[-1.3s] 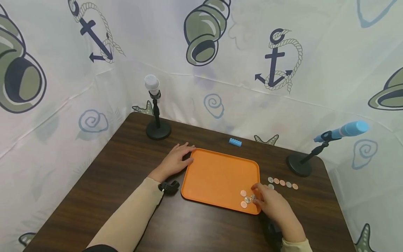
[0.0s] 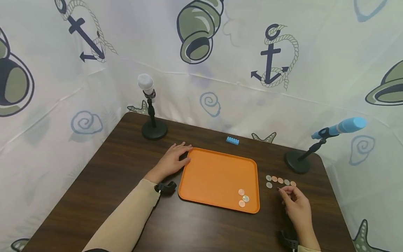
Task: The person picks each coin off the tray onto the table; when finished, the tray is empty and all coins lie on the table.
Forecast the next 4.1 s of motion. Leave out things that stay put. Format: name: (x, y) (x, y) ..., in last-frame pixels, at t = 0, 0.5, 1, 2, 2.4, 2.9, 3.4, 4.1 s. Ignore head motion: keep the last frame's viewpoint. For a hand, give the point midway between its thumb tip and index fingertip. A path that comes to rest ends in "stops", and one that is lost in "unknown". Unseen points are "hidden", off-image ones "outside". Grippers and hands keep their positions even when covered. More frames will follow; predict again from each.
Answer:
right hand: (275, 189) (276, 189) (273, 188) (277, 185) (271, 174) (244, 191) (233, 204) (237, 198)

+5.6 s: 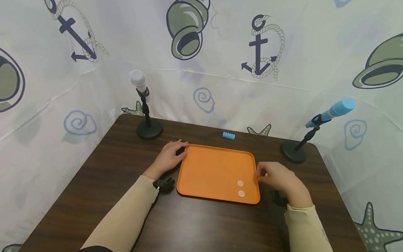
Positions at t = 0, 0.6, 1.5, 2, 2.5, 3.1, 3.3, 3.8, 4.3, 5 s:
copper coin: (241, 183) (241, 183) (241, 183) (241, 183) (241, 183) (239, 183) hidden hidden hidden (288, 179)
right hand: (253, 180) (280, 177) (279, 174) (263, 165) (233, 179) (235, 184) (237, 184) (249, 174) (279, 172) (284, 180)

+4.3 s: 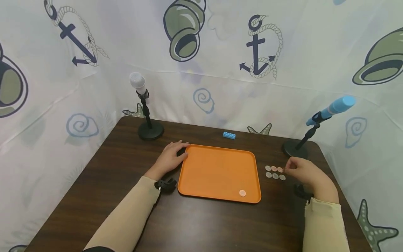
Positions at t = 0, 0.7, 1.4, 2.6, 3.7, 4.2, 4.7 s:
copper coin: (242, 193) (242, 193) (242, 193) hidden (301, 173) (299, 181) (296, 180)
right hand: (279, 171) (285, 179) (281, 170) (234, 193) (294, 173) (294, 180) (293, 181)

